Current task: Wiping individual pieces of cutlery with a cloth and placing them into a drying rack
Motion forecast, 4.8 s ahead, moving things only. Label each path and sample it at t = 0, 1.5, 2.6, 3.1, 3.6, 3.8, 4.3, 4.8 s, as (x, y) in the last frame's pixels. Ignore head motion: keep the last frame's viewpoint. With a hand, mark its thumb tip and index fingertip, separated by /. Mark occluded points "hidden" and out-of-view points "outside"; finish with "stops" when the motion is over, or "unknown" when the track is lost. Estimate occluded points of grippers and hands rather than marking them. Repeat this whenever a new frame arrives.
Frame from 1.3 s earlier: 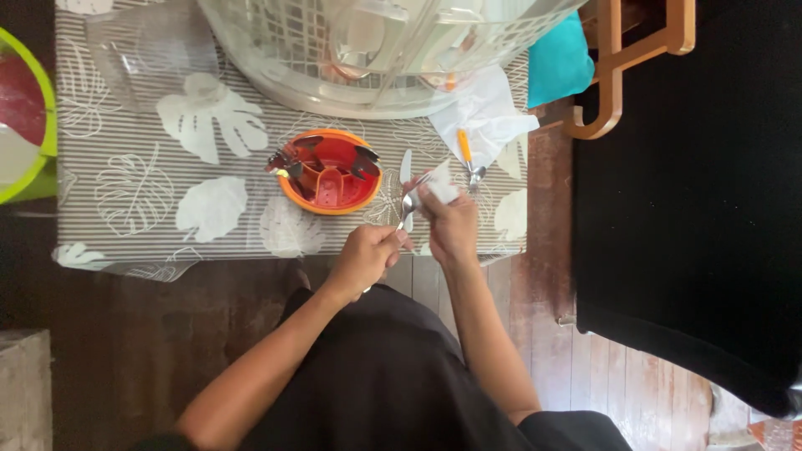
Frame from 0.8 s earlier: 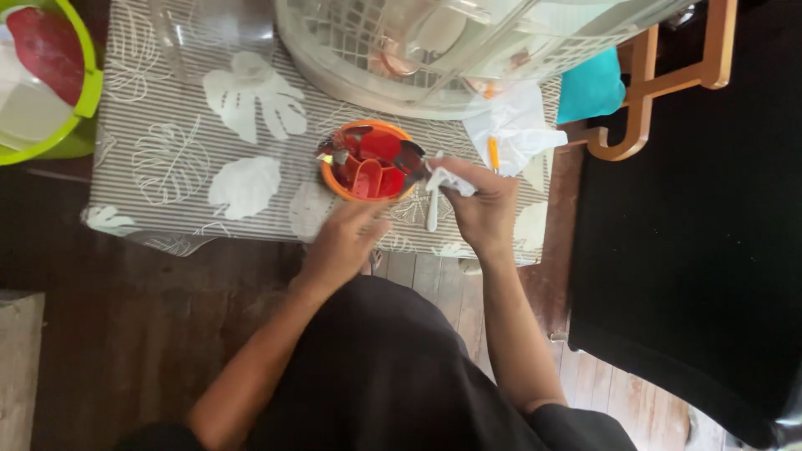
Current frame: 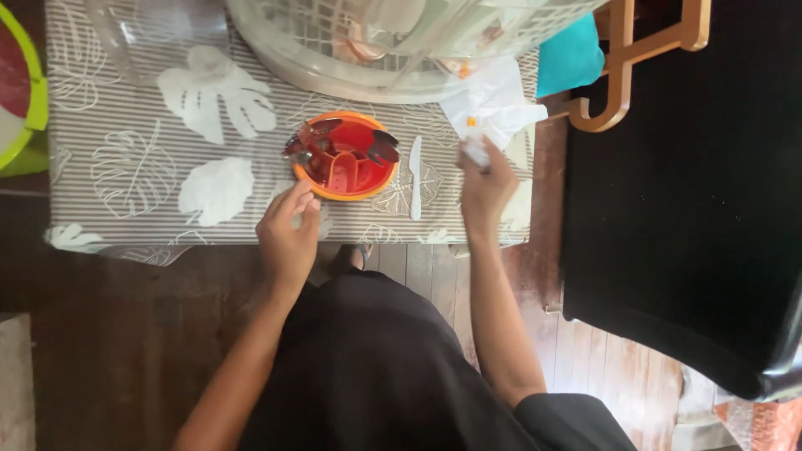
orange-handled fork: (472, 128) (458, 199) (350, 138) hidden hidden hidden hidden hidden
small metal spoon: (497, 175) (497, 175) (497, 175) (497, 175) (478, 187) (462, 198) (474, 212) (399, 210)
small white wiping tissue: (475, 152) (472, 176) (363, 155) (494, 171) (480, 189) (477, 192) (472, 185) (406, 193)
left hand: (312, 202)/(307, 182) (442, 217)/(443, 240) (337, 193)/(320, 165) (345, 220)/(345, 204) (454, 214)/(451, 199) (452, 217)/(454, 217) (456, 236)/(462, 250) (378, 231)/(371, 211)
right hand: (466, 152)/(478, 139) (460, 177)/(459, 168) (378, 146)/(358, 135) (485, 172)/(490, 183) (463, 194)/(465, 197) (467, 192)/(463, 198) (469, 187)/(476, 171) (407, 196)/(403, 183)

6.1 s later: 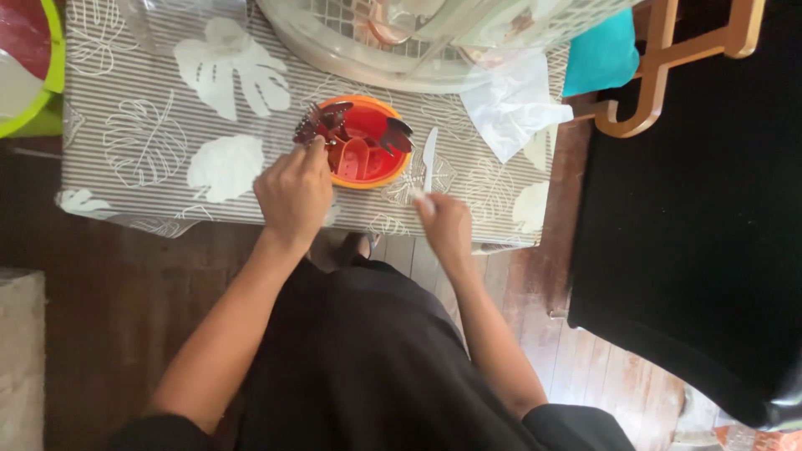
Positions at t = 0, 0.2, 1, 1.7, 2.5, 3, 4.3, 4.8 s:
white plastic knife: (429, 164) (429, 164) (426, 191) (371, 191) (381, 179) (342, 159) (336, 184) (311, 184)
small white wiping tissue: (419, 197) (427, 179) (432, 205) (393, 149) (444, 130) (362, 145) (342, 204) (324, 219)
clear plastic cylindrical cover: (188, 20) (188, 20) (188, 20) (188, 20) (188, 20) (188, 20) (188, 20) outside
left hand: (320, 153)/(320, 144) (320, 147)/(325, 146) (370, 173)/(370, 150) (363, 218)/(368, 197) (356, 216)/(362, 195) (339, 167)/(333, 143) (312, 188)/(315, 182) outside
right hand: (417, 200)/(421, 198) (426, 177)/(435, 179) (410, 199)/(423, 195) (370, 164)/(383, 136) (415, 130)/(427, 101) (362, 151)/(350, 131) (345, 206)/(345, 190) (334, 229)/(331, 213)

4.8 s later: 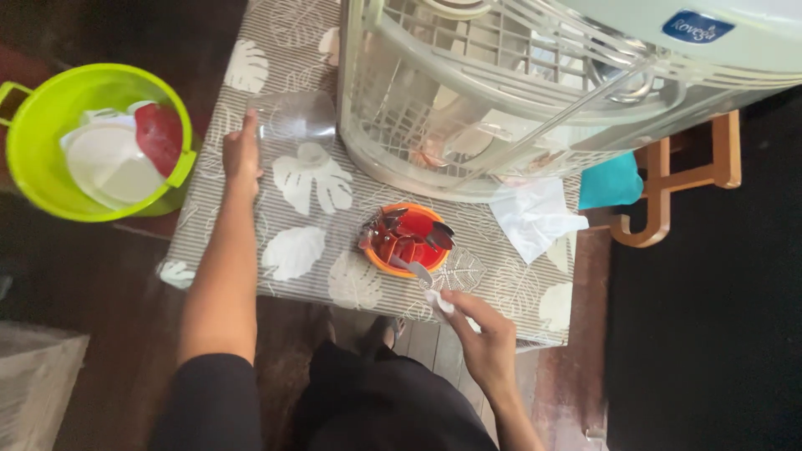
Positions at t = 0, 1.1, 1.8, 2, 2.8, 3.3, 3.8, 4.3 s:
small white wiping tissue: (439, 301) (333, 337) (451, 332) (569, 306) (532, 359) (467, 365) (444, 358) (421, 391)
clear plastic cylindrical cover: (294, 123) (355, 283) (480, 299) (497, 325) (465, 358) (482, 395) (454, 381) (480, 406)
left hand: (251, 111)/(249, 131) (363, 358)/(296, 298) (499, 368)/(449, 323) (488, 366)/(461, 329) (442, 342)/(463, 301) (461, 409)/(473, 336) (456, 400)/(459, 324) (456, 439)/(461, 338)
right hand: (446, 309)/(444, 296) (356, 354)/(352, 336) (474, 360)/(460, 352) (557, 331)/(572, 320) (550, 371)/(551, 362) (473, 377)/(449, 347) (457, 368)/(439, 351) (439, 413)/(434, 416)

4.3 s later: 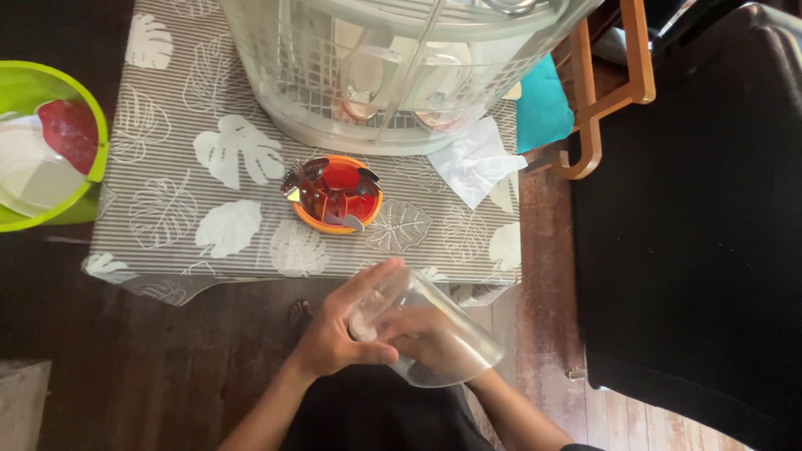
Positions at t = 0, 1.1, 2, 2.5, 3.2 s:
small white wiping tissue: (363, 326) (454, 204) (419, 149) (416, 153) hidden
clear plastic cylindrical cover: (424, 328) (466, 176) (373, 139) (365, 147) (348, 160)
left hand: (389, 354)/(387, 262) (313, 180)/(299, 148) (365, 208)/(312, 153) (358, 194)/(308, 151) (337, 202)/(301, 161)
right hand: (384, 343)/(380, 346) (504, 175)/(446, 148) (406, 150)/(420, 96) (398, 155)/(409, 94) (364, 202)/(381, 118)

